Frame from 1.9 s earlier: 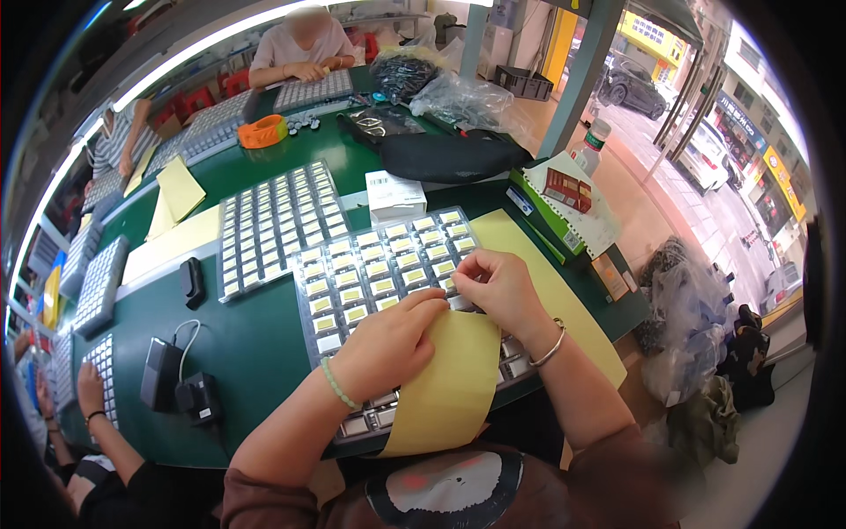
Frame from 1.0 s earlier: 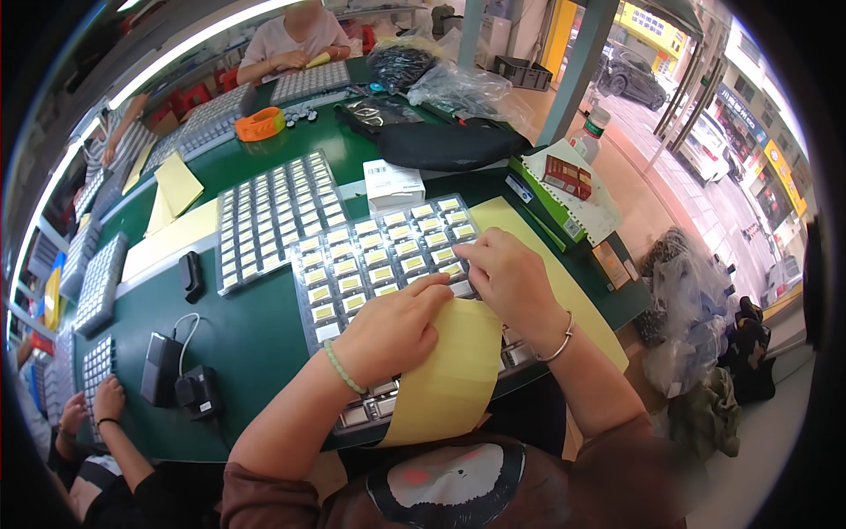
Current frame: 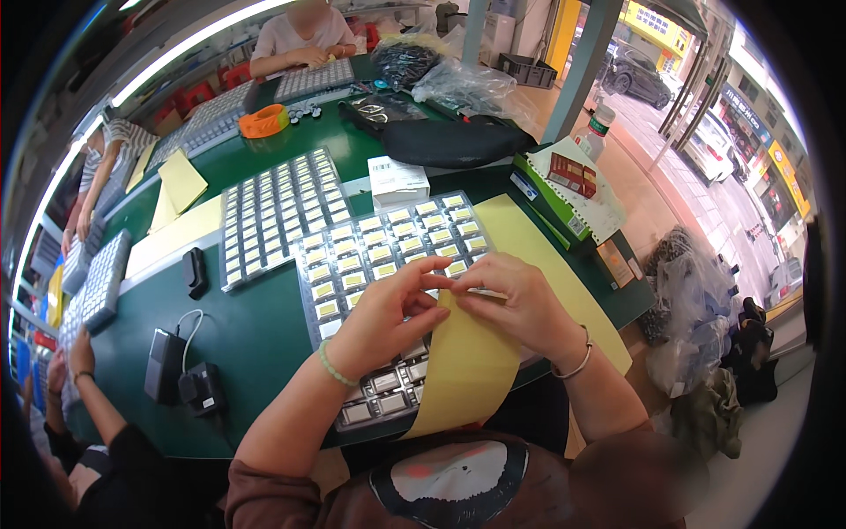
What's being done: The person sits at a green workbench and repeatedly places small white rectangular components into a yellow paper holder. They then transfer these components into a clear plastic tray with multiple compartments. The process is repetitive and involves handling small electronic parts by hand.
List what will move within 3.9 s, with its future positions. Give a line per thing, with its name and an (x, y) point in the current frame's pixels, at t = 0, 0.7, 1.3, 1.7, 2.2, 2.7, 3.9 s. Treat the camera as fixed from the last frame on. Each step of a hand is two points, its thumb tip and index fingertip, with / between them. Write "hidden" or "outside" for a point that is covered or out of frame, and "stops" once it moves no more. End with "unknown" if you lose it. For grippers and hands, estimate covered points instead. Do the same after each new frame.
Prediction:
left hand: (440, 313)/(447, 264) (443, 311)/(453, 276) (442, 315)/(454, 283) (439, 324)/(456, 293) (440, 324)/(456, 295) (440, 325)/(456, 296) (442, 320)/(457, 287)
right hand: (466, 304)/(462, 291) (468, 296)/(469, 287) (501, 250)/(501, 248) (490, 251)/(491, 251) (488, 252)/(488, 253) (487, 258)/(491, 251) (474, 311)/(478, 304)

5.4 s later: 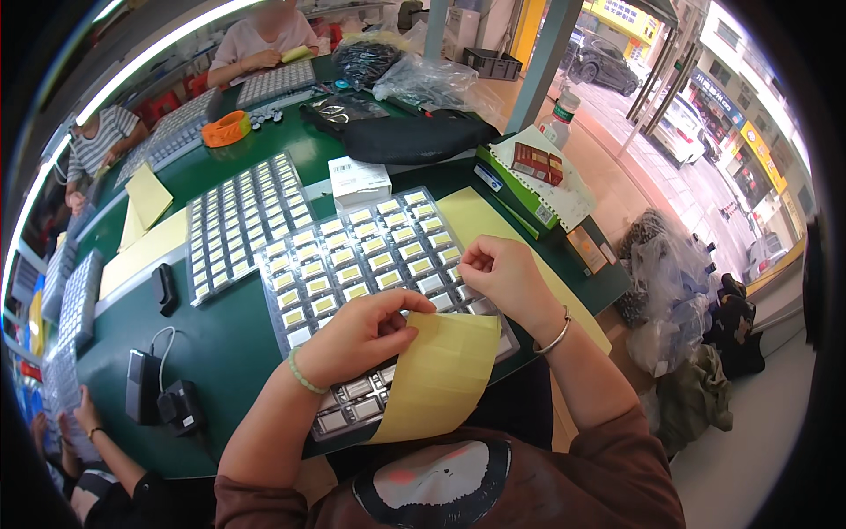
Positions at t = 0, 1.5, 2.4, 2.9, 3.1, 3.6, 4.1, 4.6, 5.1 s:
yellow sticker backing sheet: (442, 376) (436, 378) (435, 378) (435, 381) (435, 382) (435, 368) (427, 371) (426, 373) (402, 403)
left hand: (413, 333)/(430, 314) (414, 325)/(428, 320) (411, 330)/(426, 324) (412, 333)/(423, 325) (413, 332)/(424, 323) (403, 321)/(417, 305) (401, 314)/(414, 304) (401, 321)/(415, 311) (372, 350)/(389, 340)
right hand: (462, 269)/(467, 265) (467, 282)/(469, 273) (436, 278)/(440, 278) (436, 279)/(445, 274) (436, 277)/(443, 275) (452, 321)/(445, 302) (452, 314)/(451, 299) (463, 306)/(463, 297) (416, 284)/(420, 283)

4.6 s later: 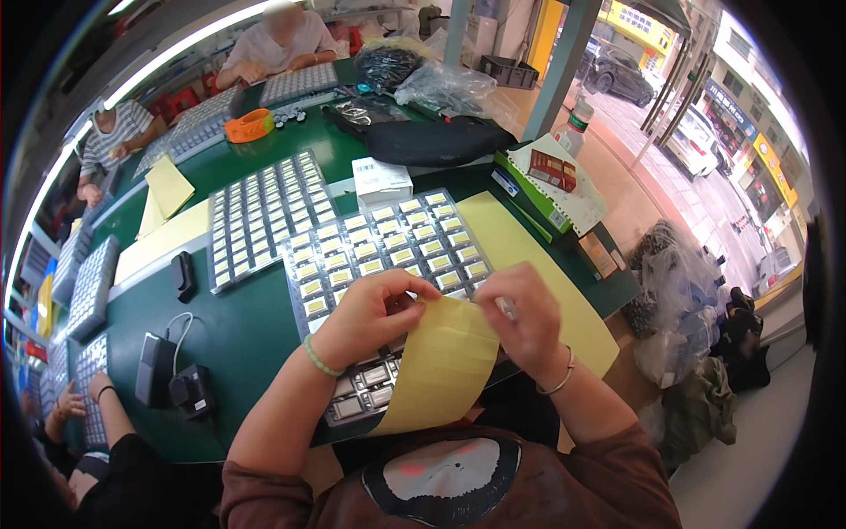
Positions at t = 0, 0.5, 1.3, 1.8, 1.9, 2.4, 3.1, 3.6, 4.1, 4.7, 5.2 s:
yellow sticker backing sheet: (440, 365) (416, 393) (412, 391) (412, 392) (412, 393) (415, 378) (405, 373) (417, 373) (392, 403) (385, 394) (384, 392)
small yellow sticker: hidden hidden hidden hidden hidden hidden hidden (457, 306) (392, 293) (388, 301) (386, 303)
left hand: (419, 314)/(433, 305) (390, 340)/(406, 332) (391, 341)/(408, 326) (388, 340)/(403, 331) (388, 341)/(403, 333) (387, 331)/(399, 317) (377, 319)/(390, 312) (398, 337)/(403, 315) (369, 365)/(381, 348) (367, 353)/(375, 331) (367, 354)/(375, 329)
right hand: (479, 301)/(480, 292) (434, 279)/(438, 278) (424, 286)/(431, 287) (426, 286)/(436, 283) (429, 285)/(437, 282) (438, 298)/(434, 288) (439, 324)/(434, 308) (459, 304)/(465, 291) (402, 289)/(405, 289) (396, 295)/(400, 295) (395, 299)/(401, 298)

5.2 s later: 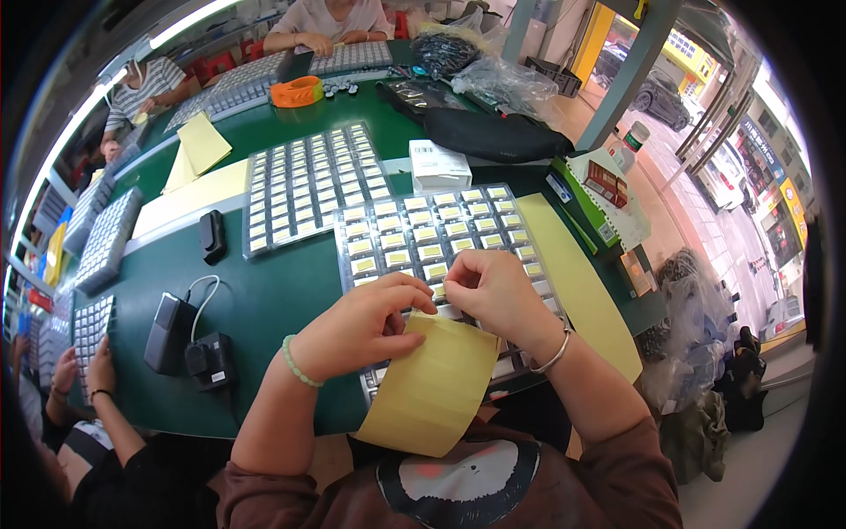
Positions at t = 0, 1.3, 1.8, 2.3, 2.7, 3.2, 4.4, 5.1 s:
yellow sticker backing sheet: (430, 384) (440, 361) (419, 364) (417, 364) (426, 375) (411, 409) (420, 398) (421, 397)
small yellow sticker: hidden hidden hidden hidden hidden (425, 294) (407, 296) (411, 295)
left hand: (417, 342)/(428, 316) (417, 319)/(430, 292) (411, 297)/(419, 280) (411, 294)/(416, 280) (408, 323)/(414, 310) (371, 361)/(385, 338) (382, 346)/(396, 303) (383, 344)/(397, 294)
right hand: (449, 288)/(453, 289) (477, 307)/(465, 290) (476, 320)/(470, 303) (472, 317)/(468, 301) (473, 327)/(476, 321) (435, 292)/(439, 289) (415, 290)/(425, 292) (437, 305)/(426, 293)

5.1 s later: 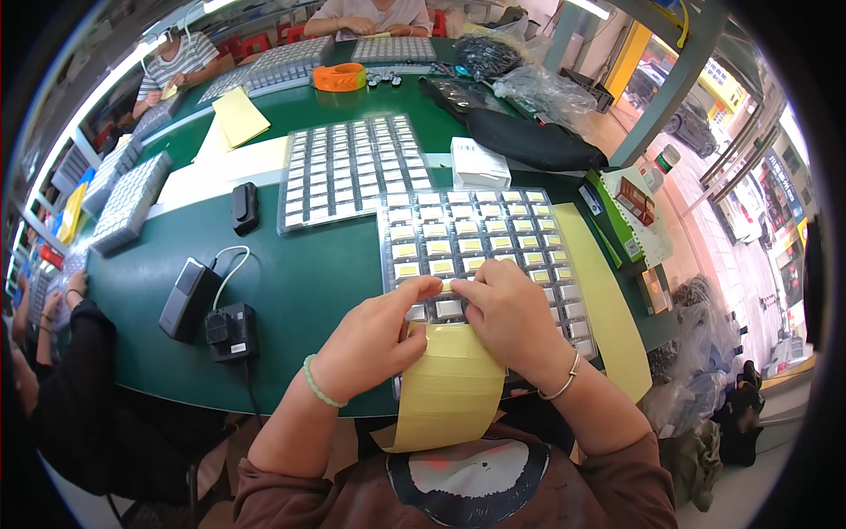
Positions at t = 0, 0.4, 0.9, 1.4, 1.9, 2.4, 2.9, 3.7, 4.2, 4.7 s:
yellow sticker backing sheet: (447, 386) (450, 383) (434, 387) (429, 403) (421, 381) (373, 393) (384, 396) (385, 393) stops
small yellow sticker: hidden hidden hidden hidden hidden (444, 284) (410, 290) stops
left hand: (414, 330)/(433, 282) (416, 327)/(431, 282) (422, 342)/(428, 315) (441, 347)/(436, 337) (413, 326)/(412, 320) (371, 318)/(378, 303) (384, 319)/(398, 291) (381, 317)/(400, 291) (379, 318)/(401, 290) (356, 314)/(372, 295)
right hand: (470, 297)/(461, 285) (479, 300)/(464, 285) (489, 344)/(483, 325) (492, 345)/(485, 340) (541, 309)/(543, 307) (454, 278)/(450, 272) (422, 283)/(424, 284) (417, 287)/(422, 286) (435, 292)/(425, 284) (449, 342)/(435, 316)

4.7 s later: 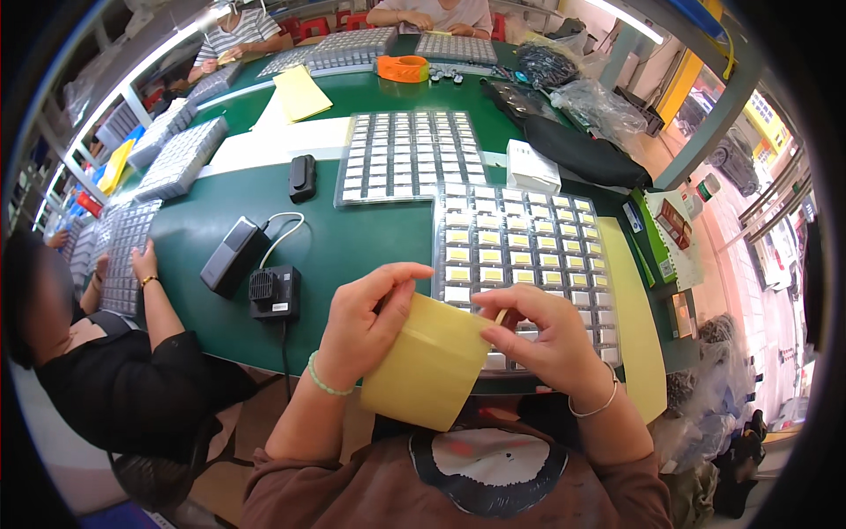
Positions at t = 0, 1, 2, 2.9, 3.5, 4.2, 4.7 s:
yellow sticker backing sheet: (426, 362) (434, 392) (433, 392) (433, 387) (407, 393) (418, 394) (421, 396)
small yellow sticker: hidden hidden (525, 327) (525, 333) (491, 284) (458, 292) (458, 292)
left hand: (407, 286)/(425, 271) (430, 307)/(444, 298) (428, 311)/(438, 302) (425, 305)/(439, 296) (413, 335)/(422, 320) (432, 332)/(439, 275) (433, 328)/(453, 290)
right hand: (491, 326)/(481, 299) (497, 355)/(494, 342) (535, 327)/(541, 323) (531, 337)/(537, 330) (502, 294)/(503, 290) (468, 288)/(470, 291) (466, 293)/(469, 294)

